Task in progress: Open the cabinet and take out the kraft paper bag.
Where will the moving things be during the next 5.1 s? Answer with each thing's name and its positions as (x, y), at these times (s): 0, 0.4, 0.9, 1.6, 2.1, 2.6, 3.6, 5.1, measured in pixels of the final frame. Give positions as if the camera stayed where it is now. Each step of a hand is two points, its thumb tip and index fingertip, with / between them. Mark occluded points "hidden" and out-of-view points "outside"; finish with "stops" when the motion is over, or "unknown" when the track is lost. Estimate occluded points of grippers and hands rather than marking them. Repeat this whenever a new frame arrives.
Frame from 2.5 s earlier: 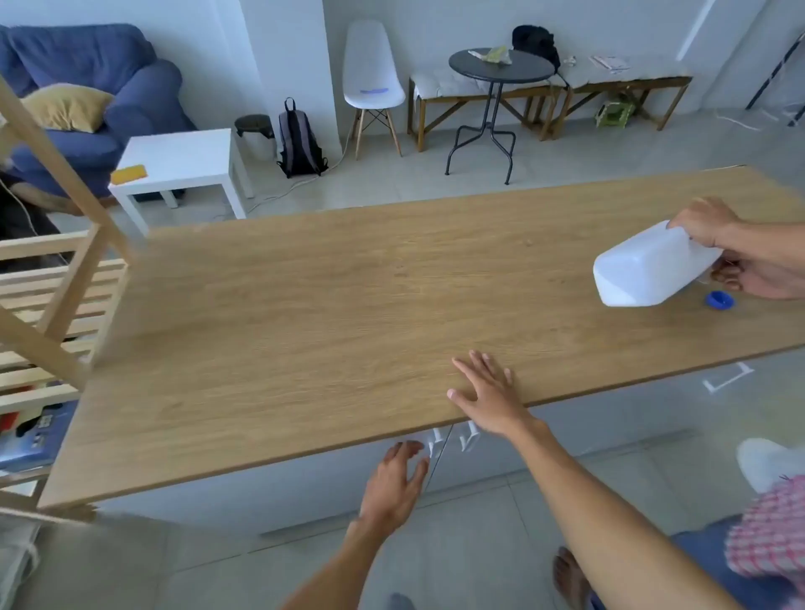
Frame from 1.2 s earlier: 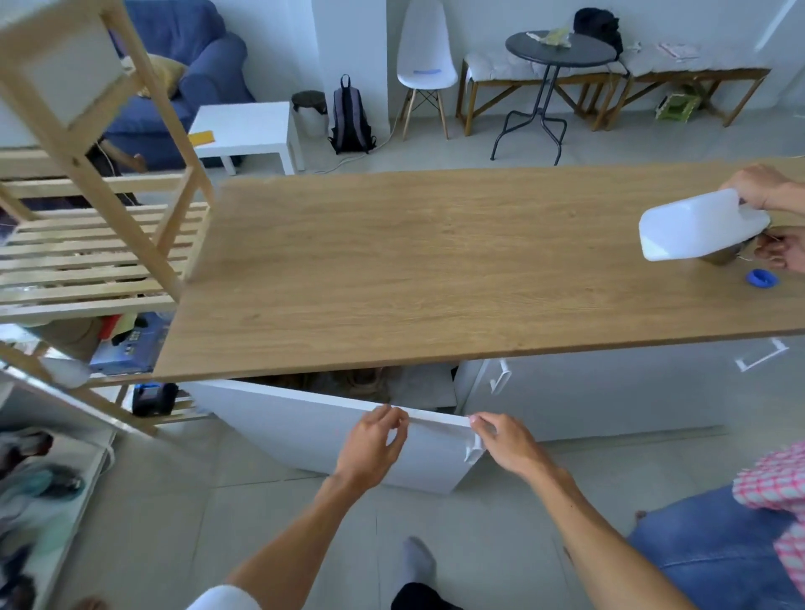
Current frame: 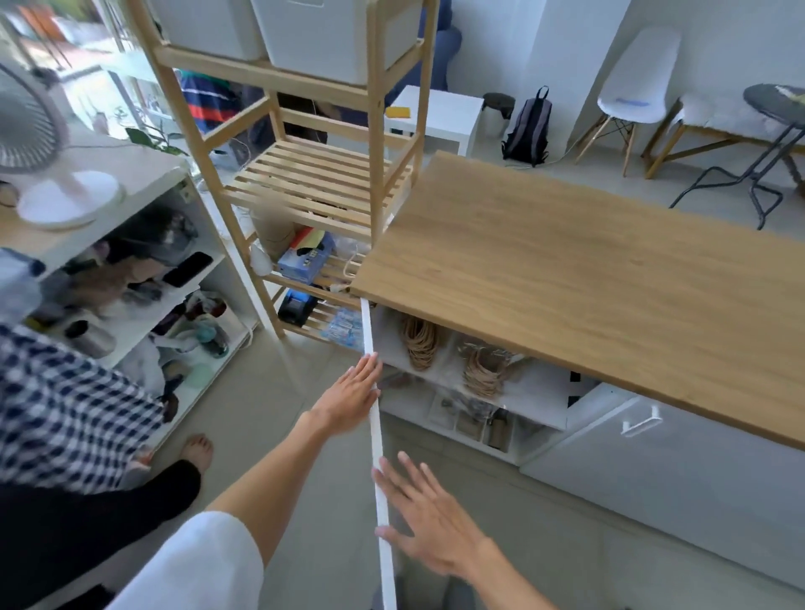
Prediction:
white cabinet door: (377, 453) (325, 469) (307, 435) (288, 385) stops
bundle of narrow kraft paper bags: (421, 337) (421, 337) (421, 337) (421, 337) (420, 318) (410, 338) (400, 399) (438, 245)
left hand: (376, 384)/(378, 354) (361, 395)/(360, 357) (358, 375)/(345, 354) (397, 333)/(396, 338) (394, 314)/(391, 321) (397, 323)/(401, 334) (383, 399)/(383, 389) (420, 216)/(422, 224)
right hand: (377, 524)/(375, 467) (390, 478)/(381, 448) (461, 384)/(464, 379) (462, 341)/(452, 341) (442, 310)/(437, 319) (427, 320)/(427, 335) (407, 392)/(426, 404) (444, 213)/(451, 239)

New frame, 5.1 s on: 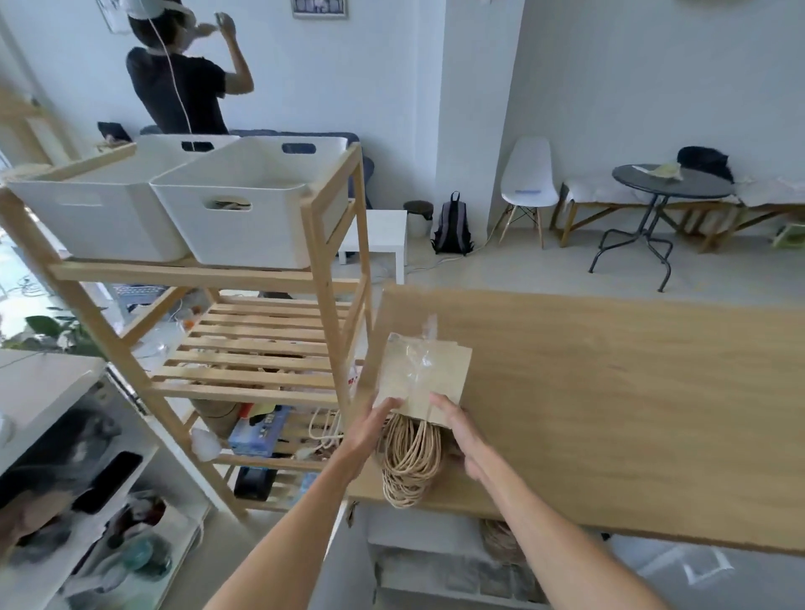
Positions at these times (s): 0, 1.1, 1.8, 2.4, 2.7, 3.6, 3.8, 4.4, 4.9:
bundle of wide kraft paper bags: (501, 541) (501, 541) (501, 541) (503, 508) (503, 520) outside outside outside (613, 495)
clear plastic wrapper with a paper bag: hidden hidden (542, 548) (497, 524) (499, 536) outside outside outside (614, 545)
left hand: (400, 397)/(401, 399) (533, 512)/(507, 479) (512, 581)/(494, 574) (468, 489)/(460, 494) (471, 496)/(462, 501) outside outside outside (584, 507)/(572, 513)
right hand: (427, 388)/(435, 400) (574, 496)/(553, 503) (609, 561)/(597, 561) (542, 493)/(540, 497) (536, 509)/(535, 513) outside outside outside (655, 510)/(638, 511)

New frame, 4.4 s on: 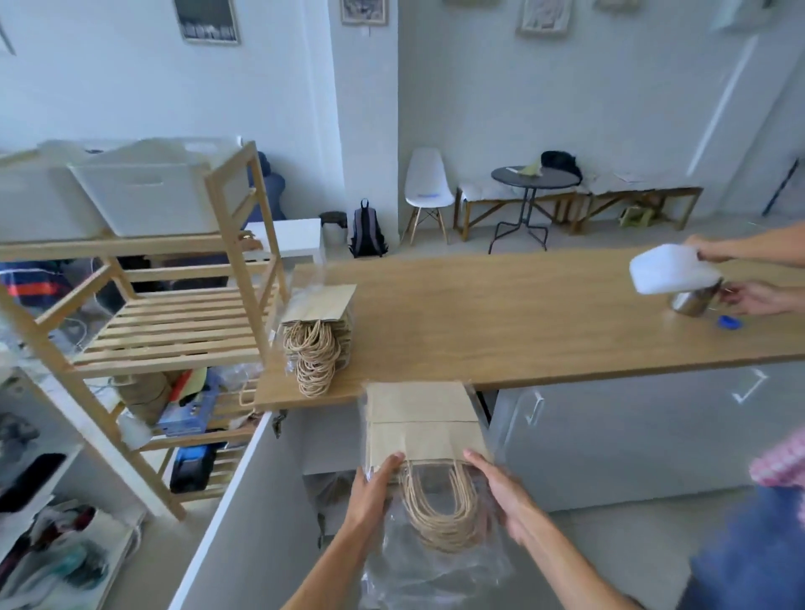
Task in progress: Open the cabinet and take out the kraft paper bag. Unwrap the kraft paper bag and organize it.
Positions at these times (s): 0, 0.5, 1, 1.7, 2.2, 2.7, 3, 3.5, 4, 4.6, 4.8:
bundle of wide kraft paper bags: (424, 447) (444, 344) (432, 315) (429, 313) (427, 312) (421, 303) (420, 305) (423, 308) (422, 312) (422, 312) (441, 309)
clear plastic wrapper with a paper bag: (428, 484) (450, 371) (440, 331) (437, 329) (433, 327) (431, 321) (430, 323) (429, 322) (426, 324) (420, 321) (410, 326)
left hand: (407, 458)/(396, 465) (426, 351)/(425, 364) (420, 318)/(417, 335) (402, 309)/(396, 327) (403, 310)/(398, 322) (394, 308)/(404, 315) (395, 308)/(403, 319) (394, 311)/(401, 320) (391, 312)/(397, 323) (391, 309)/(394, 321) (385, 309)/(388, 316)
right hand: (461, 449)/(477, 457) (469, 345)/(470, 360) (457, 310)/(461, 332) (452, 293)/(456, 310) (452, 295)/(449, 305) (440, 266)/(447, 290) (443, 270)/(450, 292) (446, 272)/(448, 300) (429, 286)/(443, 304) (439, 300)/(445, 313) (454, 304)/(456, 315)

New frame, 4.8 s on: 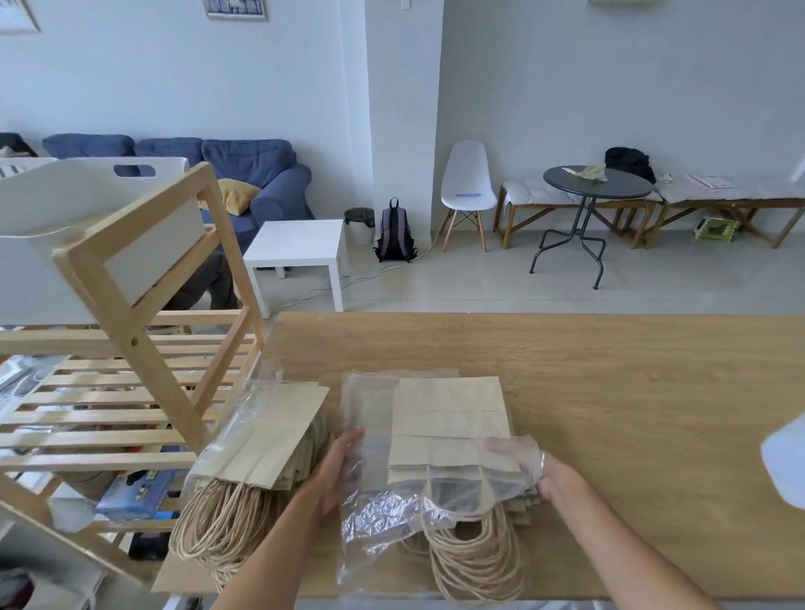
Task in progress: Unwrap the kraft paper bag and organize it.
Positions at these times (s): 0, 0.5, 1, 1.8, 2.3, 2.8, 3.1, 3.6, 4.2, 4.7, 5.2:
bundle of wide kraft paper bags: (453, 447) (561, 410) (539, 370) (437, 374) (419, 424) (421, 415) (424, 413) (424, 412) (426, 411) (437, 360) (379, 348)
clear plastic wrapper with a paper bag: (400, 480) (411, 483) (434, 528) stops
left hand: (367, 436)/(374, 439) (385, 454)/(349, 445) (420, 418)/(376, 365) (411, 414)/(403, 388) (386, 458)/(384, 431) (404, 439)/(376, 399) (412, 431)/(382, 391) (413, 432)/(379, 397) (414, 440)/(378, 417) (423, 377)/(394, 353) (359, 369)/(318, 341)
right hand: (473, 447)/(476, 451) (578, 424)/(580, 438) (567, 377)/(544, 387) (537, 336)/(476, 374) (492, 413)/(469, 430) (441, 437)/(460, 397) (432, 447)/(454, 412) (435, 441)/(460, 405) (435, 446)/(454, 419) (452, 390)/(465, 362) (404, 372)/(401, 357)

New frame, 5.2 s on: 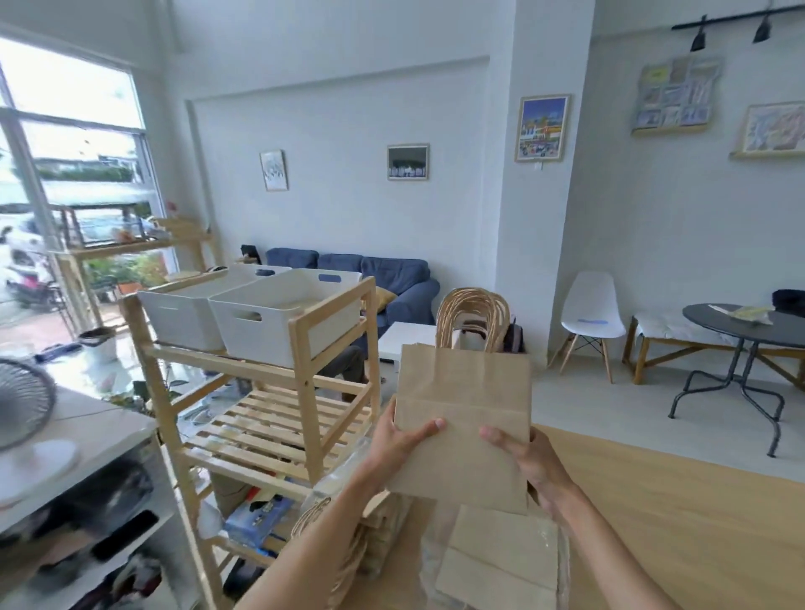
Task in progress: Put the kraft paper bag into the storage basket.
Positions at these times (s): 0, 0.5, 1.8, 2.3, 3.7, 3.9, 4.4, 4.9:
bundle of wide kraft paper bags: (463, 415) (347, 349) (198, 242) (204, 273) (199, 283) (202, 283) (196, 288) (193, 289)
left hand: (446, 424)/(420, 402) (332, 363)/(315, 343) (123, 280)/(122, 278) (136, 290)/(136, 279) (136, 289)/(144, 284) (136, 288)/(144, 284) (137, 289)/(146, 285) (161, 265)/(159, 265)
right hand: (479, 435)/(480, 428) (363, 362)/(373, 352) (234, 258)/(232, 245) (242, 284)/(231, 266) (235, 282)/(242, 277) (235, 270)/(243, 267) (223, 308)/(242, 300) (223, 272)/(234, 263)

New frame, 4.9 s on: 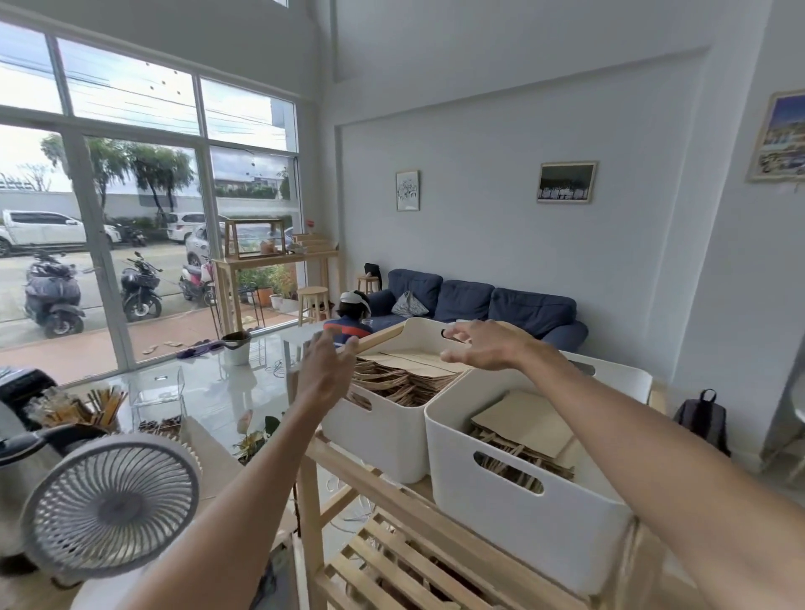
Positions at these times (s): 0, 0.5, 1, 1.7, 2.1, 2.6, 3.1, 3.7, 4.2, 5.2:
left hand: (354, 337)/(347, 332) (565, 394)/(550, 375) outside outside outside outside outside outside outside outside
right hand: (439, 356)/(445, 335) (666, 422)/(657, 385) outside outside outside outside outside outside outside outside

